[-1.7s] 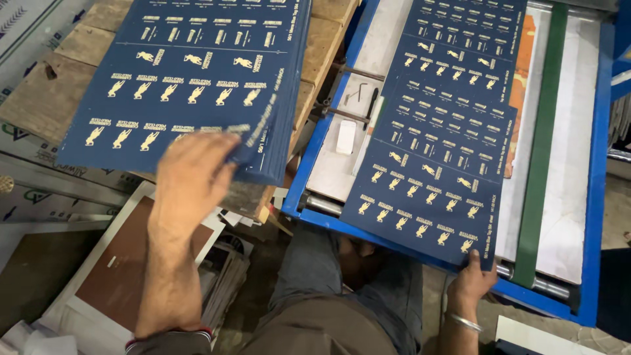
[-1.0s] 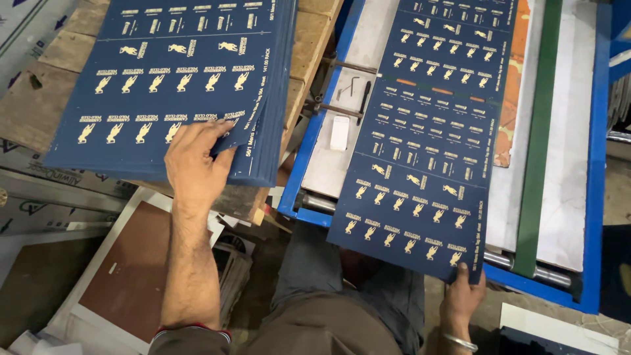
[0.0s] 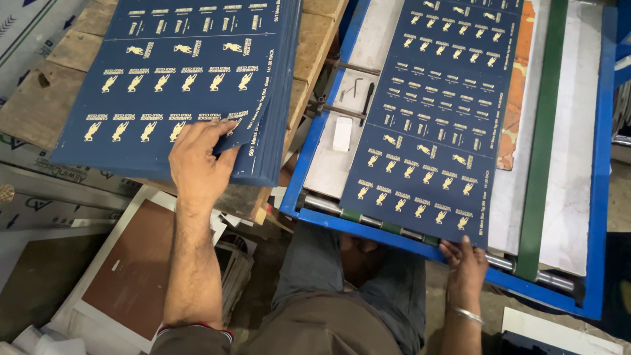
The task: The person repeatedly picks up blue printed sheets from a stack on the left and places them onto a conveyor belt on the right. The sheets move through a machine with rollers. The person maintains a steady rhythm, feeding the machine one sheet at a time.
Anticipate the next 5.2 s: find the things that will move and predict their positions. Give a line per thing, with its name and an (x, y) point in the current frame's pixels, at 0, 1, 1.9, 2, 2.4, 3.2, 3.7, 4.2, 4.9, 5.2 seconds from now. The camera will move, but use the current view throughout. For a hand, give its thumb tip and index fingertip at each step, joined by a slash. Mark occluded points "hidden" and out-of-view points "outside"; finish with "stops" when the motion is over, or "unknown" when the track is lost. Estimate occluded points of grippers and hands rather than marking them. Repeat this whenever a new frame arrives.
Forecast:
blue sheet with gold print: (429, 145) (454, 26) stops
blue sheet with gold print: (187, 41) (186, 42) (186, 49) (210, 62) (260, 98) (415, 158) (414, 164) (399, 177) (418, 166) (429, 156)
blue sheet with gold print: hidden hidden hidden (76, 99) (76, 99) (180, 56) (184, 49) (191, 41) (198, 37) (195, 36)
left hand: (234, 144)/(232, 122) (233, 143)/(230, 123) (222, 138)/(226, 121) (264, 165)/(270, 144) (341, 247)/(335, 201) (242, 183)/(240, 147) (208, 135)/(212, 111) (235, 145)/(234, 115) stops
right hand: (466, 237)/(463, 239) (464, 246)/(461, 241) (430, 223)/(423, 217) (399, 217)/(388, 205) (391, 194)/(386, 179) (489, 242)/(494, 234) (482, 248)/(490, 240) (468, 278)/(472, 268) (465, 273)/(469, 264) (468, 257)/(473, 249)

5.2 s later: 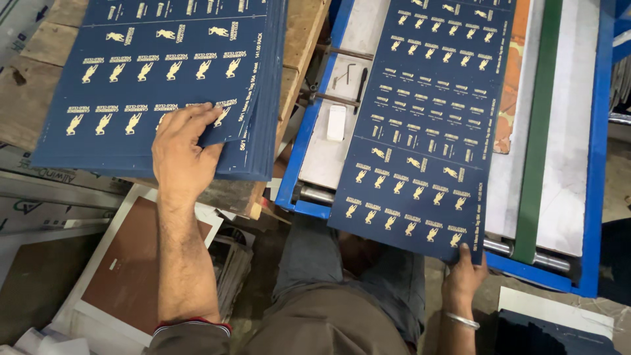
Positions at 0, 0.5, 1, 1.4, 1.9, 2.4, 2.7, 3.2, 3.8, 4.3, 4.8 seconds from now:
blue sheet with gold print: (419, 157) (418, 145) (424, 40) stops
blue sheet with gold print: (172, 27) (171, 27) (169, 27) (168, 28) (164, 29) (166, 30) (186, 54) (241, 112) (421, 153) (413, 161) (410, 167)
blue sheet with gold print: hidden hidden hidden hidden hidden hidden (49, 107) (49, 107) (154, 51) (157, 49) (158, 36)
left hand: (220, 140)/(219, 110) (219, 141)/(217, 109) (218, 141)/(217, 110) (215, 140)/(214, 110) (214, 143)/(212, 110) (205, 141)/(209, 114) (243, 173)/(252, 143) (320, 275)/(312, 224) (234, 175)/(220, 145) (192, 165)/(192, 133) (224, 133)/(221, 105)
right hand: (465, 245)/(469, 236) (468, 228)/(472, 224) (467, 233)/(489, 230) (464, 237)/(475, 231) (461, 236)/(467, 231) (460, 235)/(465, 230) (418, 218)/(410, 207) (398, 198)/(404, 178) (481, 234)/(490, 230) (469, 241)/(479, 234) (464, 252)/(469, 244)

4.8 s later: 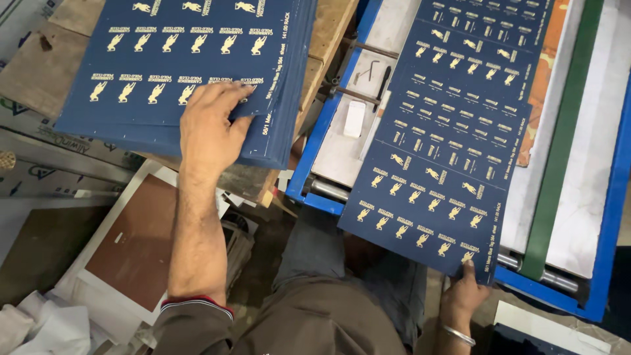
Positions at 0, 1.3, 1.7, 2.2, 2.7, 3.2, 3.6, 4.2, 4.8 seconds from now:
blue sheet with gold print: (437, 170) (438, 167) (443, 156) (490, 41) stops
blue sheet with gold print: (197, 10) (201, 6) (201, 6) (200, 4) (197, 11) (211, 25) (283, 88) (408, 130) (448, 164)
blue sheet with gold print: hidden hidden hidden hidden hidden hidden (126, 61) (126, 61) (208, 25)
left hand: (249, 116)/(250, 87) (248, 118)/(248, 88) (247, 120)/(248, 88) (247, 118)/(248, 88) (241, 116)/(245, 89) (250, 130)/(255, 104) (368, 255)/(364, 207) (276, 182)/(256, 136) (256, 164)/(252, 134)
right hand: (469, 262)/(476, 255) (466, 253)/(476, 245) (472, 249)/(467, 244) (467, 254)/(460, 250) (464, 256)/(460, 251) (443, 241)/(436, 236) (396, 225)/(374, 197) (475, 229)/(485, 225) (483, 255)/(489, 248)

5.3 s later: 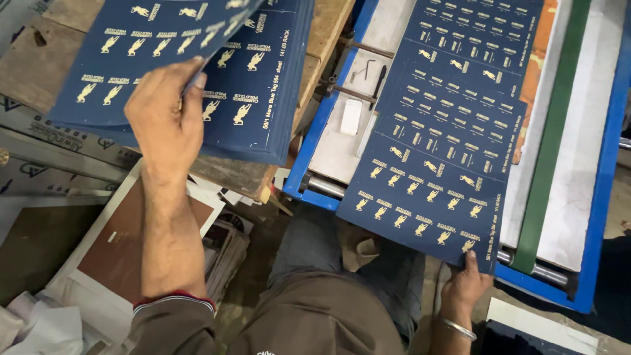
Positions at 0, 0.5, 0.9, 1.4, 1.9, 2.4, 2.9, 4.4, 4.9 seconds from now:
blue sheet with gold print: (437, 161) (448, 156) (455, 155) (475, 152) (484, 122) (483, 118) (479, 57) stops
blue sheet with gold print: (189, 12) (199, 10) (196, 7) outside outside outside outside (308, 65) (446, 143)
left hand: (199, 78)/(198, 59) (253, 91)/(252, 63) (252, 89)/(252, 59) (252, 87)/(253, 57) (252, 86)/(254, 55) (252, 87)/(254, 56) (251, 88)/(252, 57) (348, 243)/(347, 195) (268, 141)/(249, 103)
right hand: (472, 250)/(478, 242) (471, 258)/(475, 249) (466, 267)/(466, 261) (462, 283)/(457, 277) (468, 260)/(467, 253) (473, 243)/(472, 239) (471, 248)/(465, 248) (394, 195)/(395, 177) (485, 237)/(495, 231)

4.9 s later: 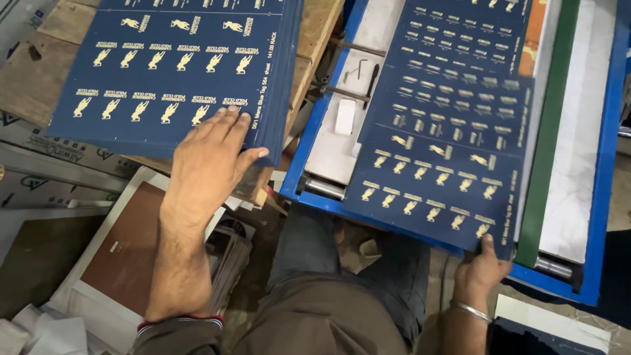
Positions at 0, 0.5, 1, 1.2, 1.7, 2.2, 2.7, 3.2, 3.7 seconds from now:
blue sheet with gold print: (443, 144) (447, 157) (443, 160) (441, 162) (432, 169) (427, 184) (431, 182) (440, 158) (458, 123)
blue sheet with gold print: (187, 18) (214, 26) (196, 20) (197, 21) (198, 17) (204, 15) outside outside outside
left hand: (264, 151)/(245, 115) (268, 157)/(252, 129) (194, 102)/(200, 75) (237, 92)/(239, 68) (246, 101)/(247, 69) (243, 101)/(246, 69) (244, 99)/(247, 69) (243, 96)/(247, 63) (240, 89)/(245, 58)
right hand: (487, 235)/(498, 229) (486, 249)/(496, 242) (481, 250)/(488, 243) (478, 252)/(488, 244) (469, 257)/(479, 248) (458, 284)/(461, 277) (462, 282)/(468, 273) (466, 254)/(471, 245) (475, 230)/(475, 223)

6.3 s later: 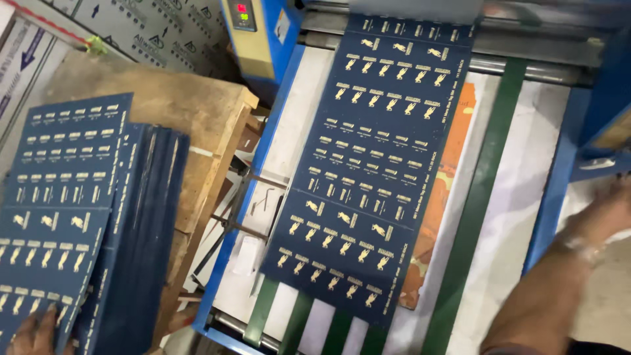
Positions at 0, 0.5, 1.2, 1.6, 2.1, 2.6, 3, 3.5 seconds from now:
blue sheet with gold print: (51, 210) (52, 224) outside outside outside outside outside outside
blue sheet with gold print: (108, 242) (108, 242) (108, 242) (108, 242) (108, 242) (39, 266) (31, 271) (116, 274)
left hand: (76, 333)/(57, 298) (86, 352)/(62, 311) outside/(58, 345) outside outside outside outside outside

